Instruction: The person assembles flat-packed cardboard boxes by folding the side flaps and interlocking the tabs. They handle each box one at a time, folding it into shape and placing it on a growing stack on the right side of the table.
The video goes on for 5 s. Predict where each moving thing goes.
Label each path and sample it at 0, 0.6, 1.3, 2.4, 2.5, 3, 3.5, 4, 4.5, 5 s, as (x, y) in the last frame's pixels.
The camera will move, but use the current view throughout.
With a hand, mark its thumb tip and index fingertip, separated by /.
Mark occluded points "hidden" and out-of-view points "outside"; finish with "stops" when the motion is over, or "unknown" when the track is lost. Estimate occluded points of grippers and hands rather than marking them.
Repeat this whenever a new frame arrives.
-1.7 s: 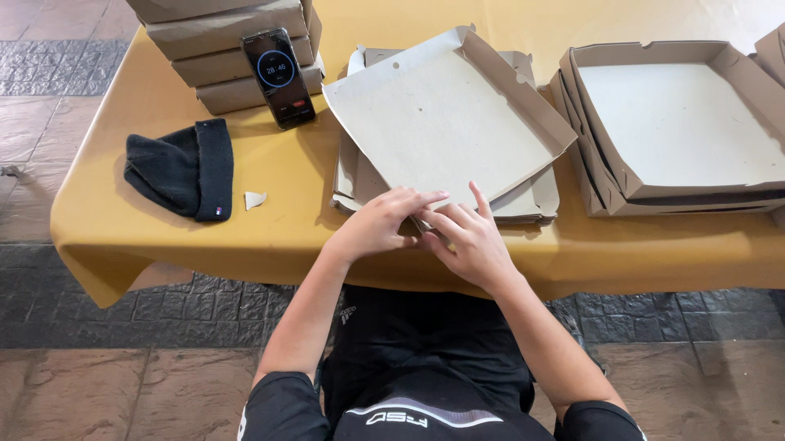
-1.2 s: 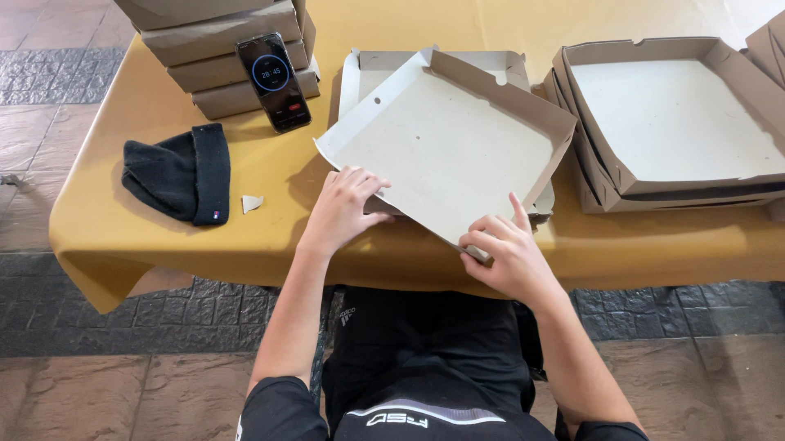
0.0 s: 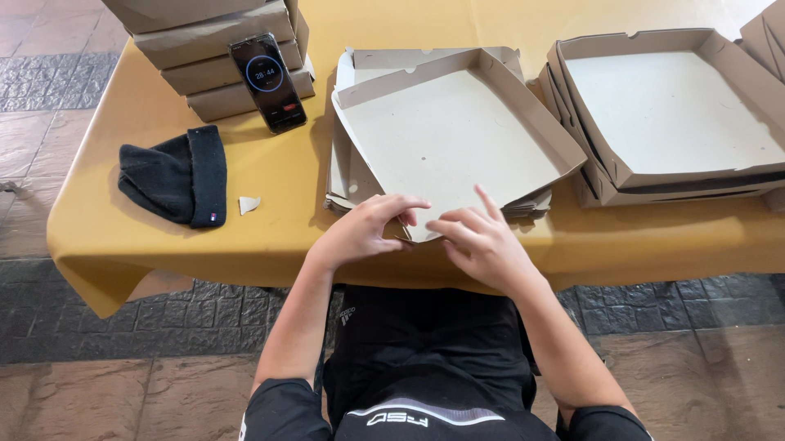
brown cardboard box tray with white inside: (451, 141) (463, 134) (465, 130) (454, 138) (453, 138) (443, 146) (442, 160) (453, 143) (456, 139) (456, 134)
left hand: (411, 252)/(430, 207) (425, 252)/(455, 209) (432, 249)/(447, 201) (406, 223)/(399, 206) (395, 216)/(388, 202) (350, 200)/(355, 198) (382, 271)/(396, 258) (412, 242)/(422, 223) (425, 257)/(429, 214) (436, 255)/(433, 212)
right hand: (442, 241)/(428, 227) (424, 248)/(419, 234) (420, 224)/(422, 223) (419, 244)/(426, 230) (425, 245)/(428, 236) (494, 250)/(490, 243) (539, 217)/(527, 211) (449, 241)/(444, 237) (429, 241)/(417, 231) (426, 229)/(414, 218)

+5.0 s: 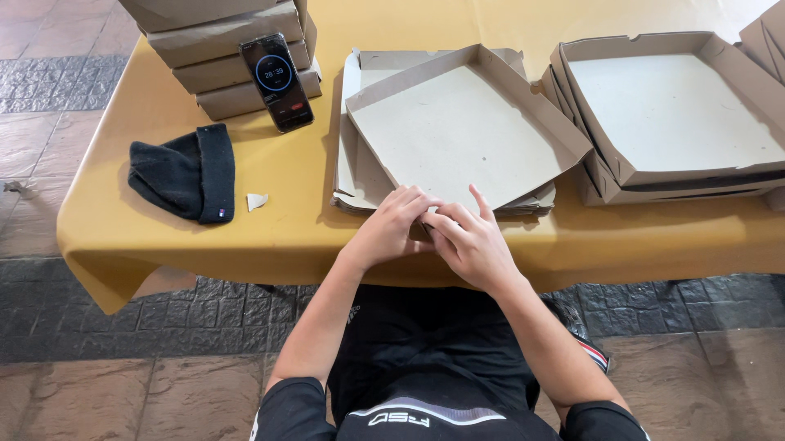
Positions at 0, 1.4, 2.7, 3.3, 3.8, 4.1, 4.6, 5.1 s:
brown cardboard box tray with white inside: (464, 135) (601, 85) (695, 91) (686, 94) (693, 94) (685, 101) stops
left hand: (442, 254)/(440, 211) (539, 205)/(535, 198) (656, 154)/(657, 148) (635, 170)/(644, 155) (611, 184)/(624, 150) (660, 187)/(677, 152) (687, 191)/(728, 158) (663, 193)/(695, 135)
right hand: (433, 228)/(422, 217) (635, 187)/(698, 153) (638, 192)/(652, 166) (629, 191)/(647, 164) (636, 183)/(642, 160) (686, 204)/(697, 185) (671, 205)/(713, 174) (683, 204)/(694, 200)

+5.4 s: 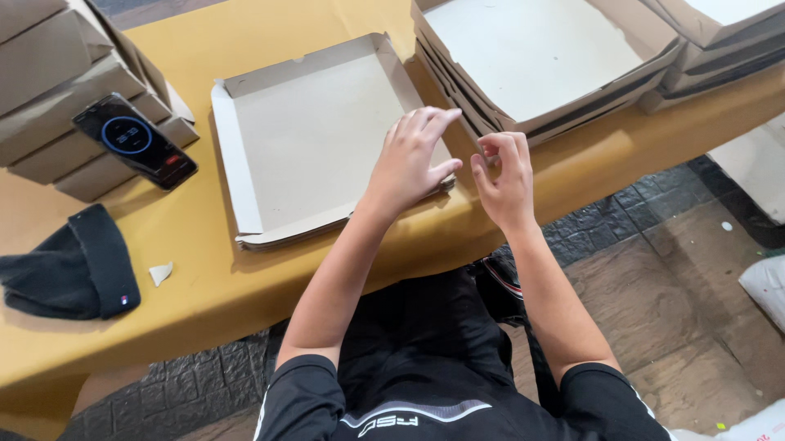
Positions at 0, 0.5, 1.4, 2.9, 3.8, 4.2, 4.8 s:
brown cardboard box tray with white inside: (325, 141) (325, 141) (327, 133) (326, 136) (342, 136) (351, 126) (350, 125)
left hand: (458, 167)/(460, 114) (373, 215)/(371, 196) (394, 195)/(392, 187) (290, 228)/(287, 223) (343, 245)/(339, 200) (349, 241)/(350, 189) (356, 246)/(358, 200)
right hand: (477, 154)/(482, 143) (451, 163)/(438, 154) (456, 159)/(443, 151) (425, 162)/(422, 156) (339, 243)/(329, 235) (334, 241)/(332, 239) (329, 236)/(332, 229)

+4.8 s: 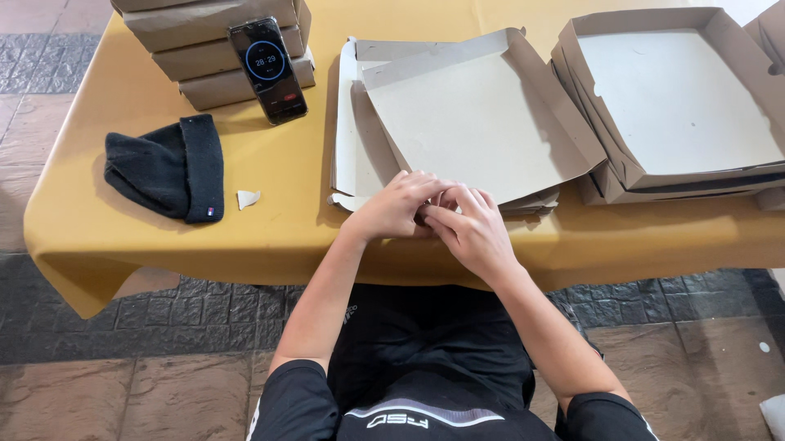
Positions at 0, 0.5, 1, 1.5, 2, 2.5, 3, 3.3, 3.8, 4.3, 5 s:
brown cardboard box tray with white inside: (476, 120) (471, 131) (459, 151) (443, 139) (458, 129) (463, 125) (462, 121) (463, 122) (450, 142) (452, 146) (475, 136)
left hand: (439, 236)/(459, 193) (422, 239)/(438, 188) (342, 186)/(349, 184) (393, 234)/(395, 225) (443, 236)/(454, 212) (454, 242)/(464, 202) (454, 244)/(446, 212) (438, 233)/(451, 194) (374, 208)/(372, 197) (379, 238)/(384, 238) (421, 242)/(453, 216)
right hand: (427, 217)/(431, 211) (426, 237)/(436, 218) (482, 266)/(477, 257) (535, 204)/(523, 189) (495, 212)/(483, 192) (460, 236)/(452, 225) (452, 225)/(445, 216) (445, 227)/(447, 205) (492, 240)/(492, 232) (544, 211)/(536, 204) (464, 238)/(450, 220)

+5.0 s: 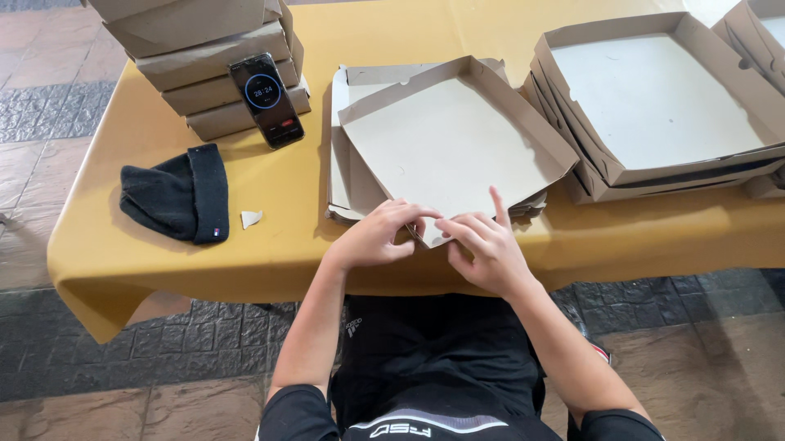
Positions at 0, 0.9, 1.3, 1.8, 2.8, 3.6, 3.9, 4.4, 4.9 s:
brown cardboard box tray with white inside: (454, 145) (459, 138) (462, 134) (450, 140) (519, 105) (692, 73) (689, 71) (693, 85) (686, 79)
left hand: (412, 247)/(440, 220) (431, 250)/(446, 202) (427, 239)/(434, 207) (413, 232)/(415, 220) (494, 233)/(495, 229) (646, 169)/(654, 155) (645, 169)/(653, 156) (651, 171)/(659, 152) (645, 164)/(640, 147)
right hand: (452, 241)/(436, 224) (426, 226)/(423, 222) (427, 227)/(423, 223) (482, 206)/(488, 184) (582, 199)/(631, 164) (640, 179)/(713, 150) (641, 180)/(707, 148) (636, 175)/(668, 164) (639, 177)/(662, 159)

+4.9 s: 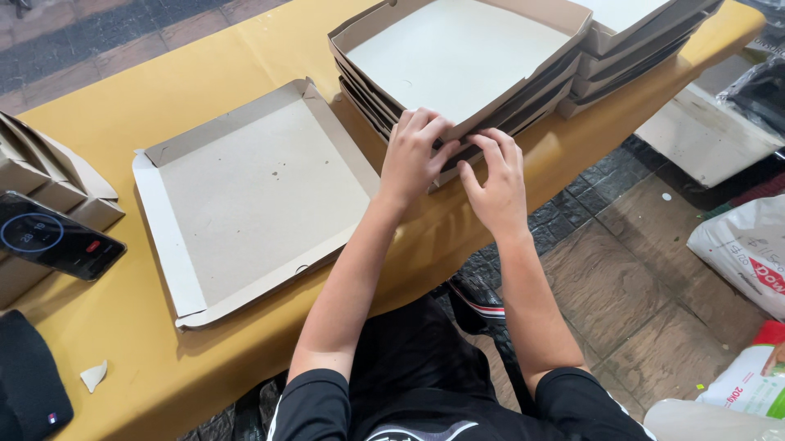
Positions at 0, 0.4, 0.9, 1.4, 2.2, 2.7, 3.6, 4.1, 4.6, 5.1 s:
brown cardboard box tray with speckled white inside: (258, 198) (258, 198) (258, 198) (255, 197) (255, 206) (257, 211) (258, 216) (265, 213) (261, 208) (265, 205)
left hand: (463, 144)/(452, 131) (425, 167)/(414, 127) (353, 243)/(348, 224) (340, 221)/(339, 221) (351, 230)/(352, 229) (342, 251)/(340, 244) (292, 345)/(293, 324) (319, 317)/(333, 304) (316, 304)/(324, 285) (308, 305)/(322, 271)
right hand: (459, 162)/(470, 139) (442, 173)/(449, 148) (393, 216)/(386, 200) (396, 207)/(388, 196) (378, 205)/(385, 192) (384, 203)/(390, 191) (379, 198)/(379, 171) (355, 247)/(339, 224) (342, 299)/(328, 304) (336, 296)/(328, 299)

